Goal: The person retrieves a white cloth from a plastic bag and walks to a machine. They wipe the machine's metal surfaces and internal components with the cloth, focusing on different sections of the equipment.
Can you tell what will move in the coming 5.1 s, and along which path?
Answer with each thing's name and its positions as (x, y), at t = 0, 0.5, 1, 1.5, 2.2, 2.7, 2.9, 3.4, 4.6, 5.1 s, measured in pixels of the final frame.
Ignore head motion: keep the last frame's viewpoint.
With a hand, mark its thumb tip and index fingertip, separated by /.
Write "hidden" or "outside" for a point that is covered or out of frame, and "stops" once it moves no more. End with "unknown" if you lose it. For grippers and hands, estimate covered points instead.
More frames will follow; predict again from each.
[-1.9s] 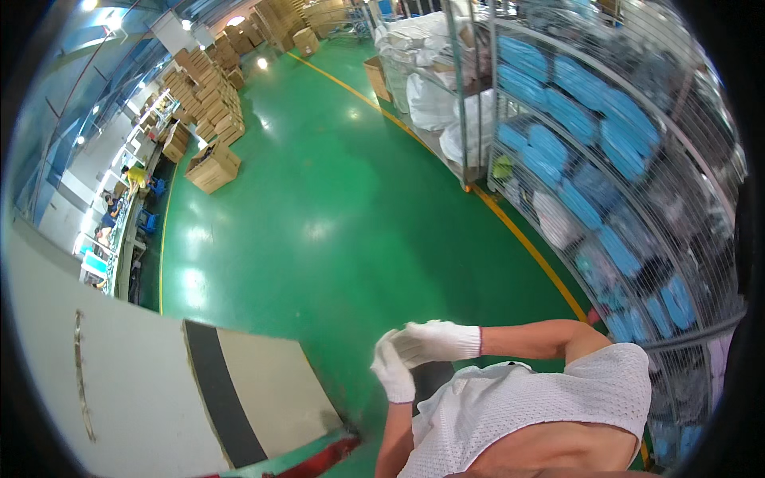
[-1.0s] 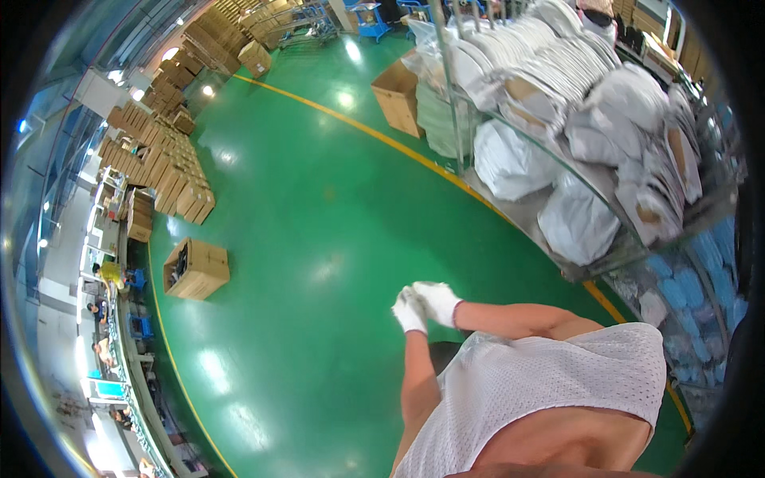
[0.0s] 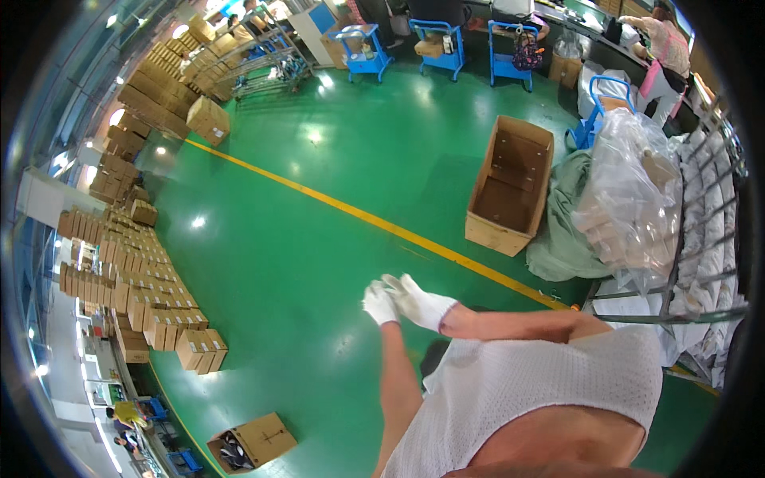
white knit work glove: (418, 302) (305, 163) (279, 114) (264, 107) (269, 20) (282, 2) outside outside outside outside
left hand: (380, 285)/(374, 282) (302, 166)/(311, 161) (280, 107)/(287, 107) (267, 106)/(270, 105) (270, 17)/(272, 16) outside outside outside outside outside
right hand: (402, 287)/(383, 289) (292, 130)/(280, 149) (298, 93)/(296, 102) (334, 98)/(342, 104) (307, 1)/outside outside outside outside (304, 3)/(302, 3) (303, 2)/(303, 3)

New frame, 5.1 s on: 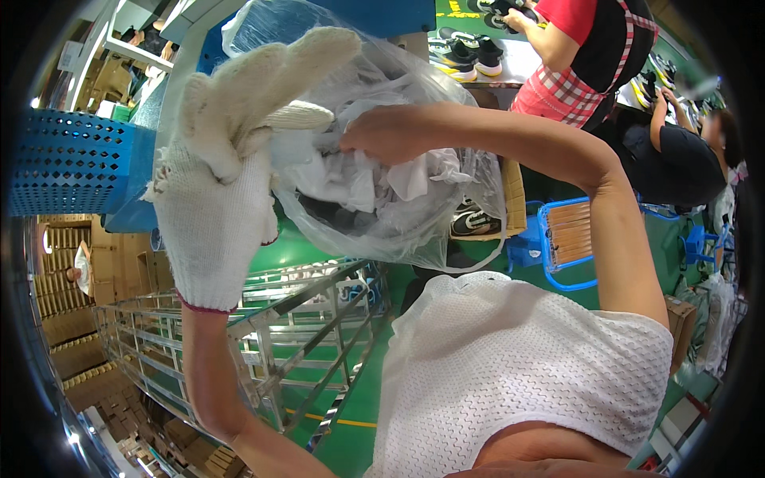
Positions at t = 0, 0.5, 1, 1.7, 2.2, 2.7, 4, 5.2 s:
bunch of white cloth: (359, 165) (357, 156) (363, 165) (395, 216) (377, 188) (355, 161) (366, 170) (349, 22)
white knit work glove: (253, 93) (260, 110) (257, 109) (295, 156) (278, 143) (240, 120) (242, 117) (249, 121)
clear plastic bag: (382, 179) (382, 178) (399, 188) (404, 216) (373, 189) (371, 182) (365, 201) (385, 203)
left hand: (258, 143)/(238, 148) (260, 139)/(243, 143) (264, 151)/(246, 150) (280, 197)/(250, 177) (258, 170)/(239, 153) (237, 161)/(218, 151) (239, 151)/(218, 130) (257, 160)/(231, 137)
right hand: (373, 156)/(364, 153) (385, 170)/(353, 150) (377, 149)/(357, 132) (410, 184)/(399, 186) (358, 170)/(342, 149) (379, 141)/(355, 128) (327, 136)/(332, 109) outside

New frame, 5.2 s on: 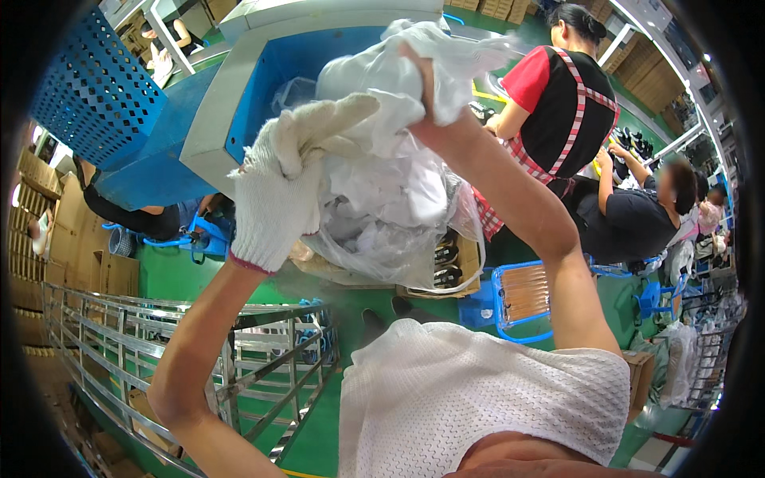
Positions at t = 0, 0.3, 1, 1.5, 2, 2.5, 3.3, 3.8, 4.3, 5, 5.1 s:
bunch of white cloth: (400, 84) (387, 122) (386, 29) (325, 22) outside (588, 281) (541, 468) outside outside (629, 477) (636, 473)
white knit work glove: (318, 127) (299, 160) (277, 203) (408, 215) (460, 196) (520, 346) (563, 438) outside outside (647, 461) (653, 457)
clear plastic bag: (388, 221) (382, 225) (377, 218) (392, 219) (343, 197) (343, 197) hidden hidden hidden hidden hidden
left hand: (316, 156)/(296, 134) (305, 185)/(291, 161) (287, 221)/(272, 202) (365, 209)/(389, 173) (436, 228)/(435, 201) (470, 295)/(530, 258) (544, 460)/(550, 453) outside outside (638, 470)/(640, 468) (644, 467)/(646, 464)
right hand: (405, 44)/(394, 29) (400, 77)/(380, 82) outside outside unknown

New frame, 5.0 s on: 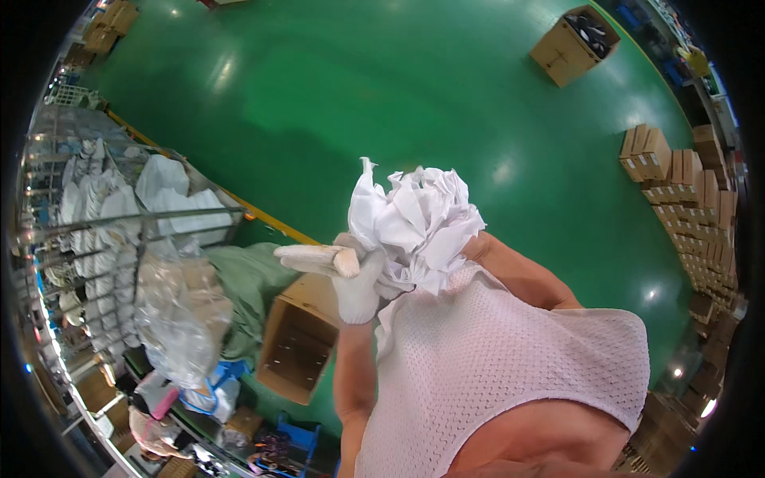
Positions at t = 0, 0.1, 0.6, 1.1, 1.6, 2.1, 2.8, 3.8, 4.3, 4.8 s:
bunch of white cloth: (416, 225) (370, 191) (192, 77) (155, 56) (121, 58) (119, 51) (106, 49) (93, 61) (89, 63) (86, 64)
white knit work glove: (323, 259) (278, 225) (146, 128) (135, 77) (110, 76) (97, 91) (103, 107) (92, 100) (94, 98) (85, 92)
left hand: (378, 255)/(365, 250) (332, 216)/(318, 213) (164, 102)/(172, 102) (142, 72)/(141, 73) (115, 71)/(117, 72) (98, 88)/(100, 88) (107, 102)/(105, 106) (94, 94)/(94, 98) (95, 95)/(95, 100) (87, 90)/(84, 93)
right hand: (422, 242)/(403, 223) (380, 201)/(363, 186) (194, 66)/(191, 72) (156, 57)/(160, 61) (119, 57)/(118, 65) (118, 50)/(117, 55) (105, 49)/(104, 53) (93, 60)/(93, 62) (88, 63)/(88, 65) (85, 65)/(85, 66)

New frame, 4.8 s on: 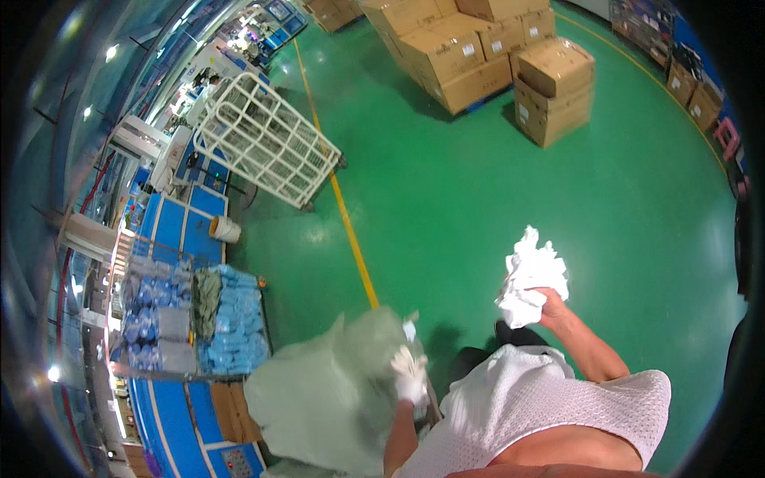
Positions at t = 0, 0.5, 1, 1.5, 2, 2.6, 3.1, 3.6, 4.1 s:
bunch of white cloth: (531, 278) (432, 128) (377, 72) (349, 53) (318, 57) (269, 78) (243, 101) (222, 122) (218, 127)
white knit work glove: (408, 364) (377, 252) (341, 141) (323, 114) (295, 98) (261, 99) (235, 120) (213, 138) (200, 134)
left hand: (423, 366)/(404, 359) (383, 248)/(366, 246) (344, 142)/(335, 139) (326, 113)/(320, 115) (300, 95)/(298, 99) (265, 93)/(266, 97) (238, 115)/(238, 118) (216, 134)/(215, 138) (202, 131)/(201, 133)
right hand: (525, 286)/(511, 278) (424, 131)/(419, 135) (372, 77)/(369, 80) (345, 55)/(345, 58) (315, 58)/(317, 62) (268, 78)/(268, 82) (242, 103)/(242, 106) (220, 124)/(221, 127) (214, 129)/(217, 132)

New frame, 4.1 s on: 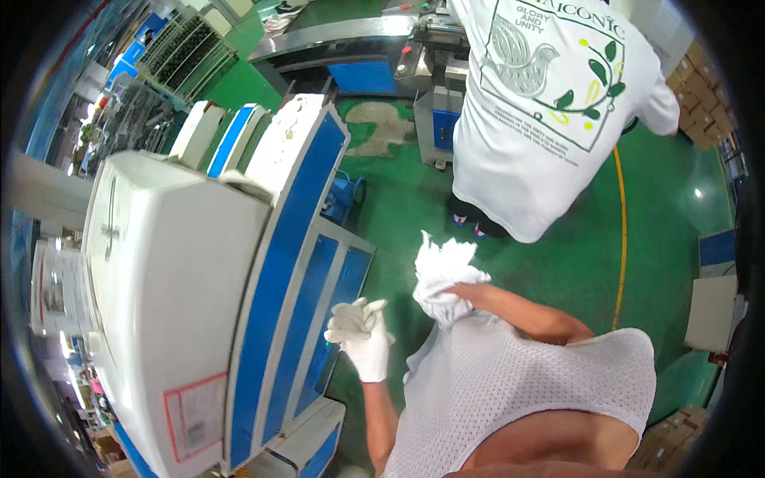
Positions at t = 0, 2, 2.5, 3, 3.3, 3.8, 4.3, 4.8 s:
bunch of white cloth: (447, 278) (304, 102) (323, 57) (357, 12) (340, 3) (311, 20) (304, 21) (304, 21)
white knit work glove: (356, 321) (240, 155) (251, 61) (286, 47) (280, 39) (289, 38) (295, 34) (295, 34)
left hand: (379, 313)/(364, 303) (253, 169)/(246, 180) (268, 69)/(255, 82) (295, 49)/(293, 55) (288, 39)/(285, 45) (296, 37)/(292, 46) (279, 32)/(291, 32) (274, 25)/(285, 26)
right hand: (432, 292)/(424, 286) (298, 102)/(296, 105) (321, 57)/(320, 62) (355, 21)/(356, 18) (340, 11)/(341, 8) (317, 25)/(311, 20) (296, 34)/(297, 36) (284, 31)/(290, 33)

